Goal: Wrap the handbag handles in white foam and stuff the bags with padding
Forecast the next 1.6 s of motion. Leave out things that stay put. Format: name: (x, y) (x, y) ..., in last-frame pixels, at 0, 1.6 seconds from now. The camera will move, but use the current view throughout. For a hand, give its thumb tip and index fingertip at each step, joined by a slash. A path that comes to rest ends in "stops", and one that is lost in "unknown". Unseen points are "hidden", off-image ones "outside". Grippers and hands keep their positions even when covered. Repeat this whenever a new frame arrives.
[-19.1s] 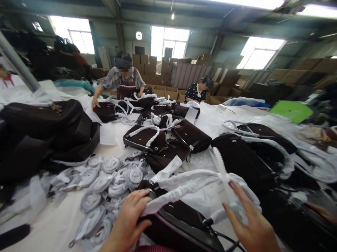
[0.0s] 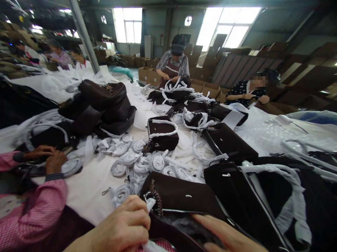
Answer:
dark brown zip-top handbag: (176, 233) (196, 236)
left hand: (139, 239)/outside (157, 223)/(177, 209)
right hand: (208, 244)/(195, 219) outside/(218, 243)

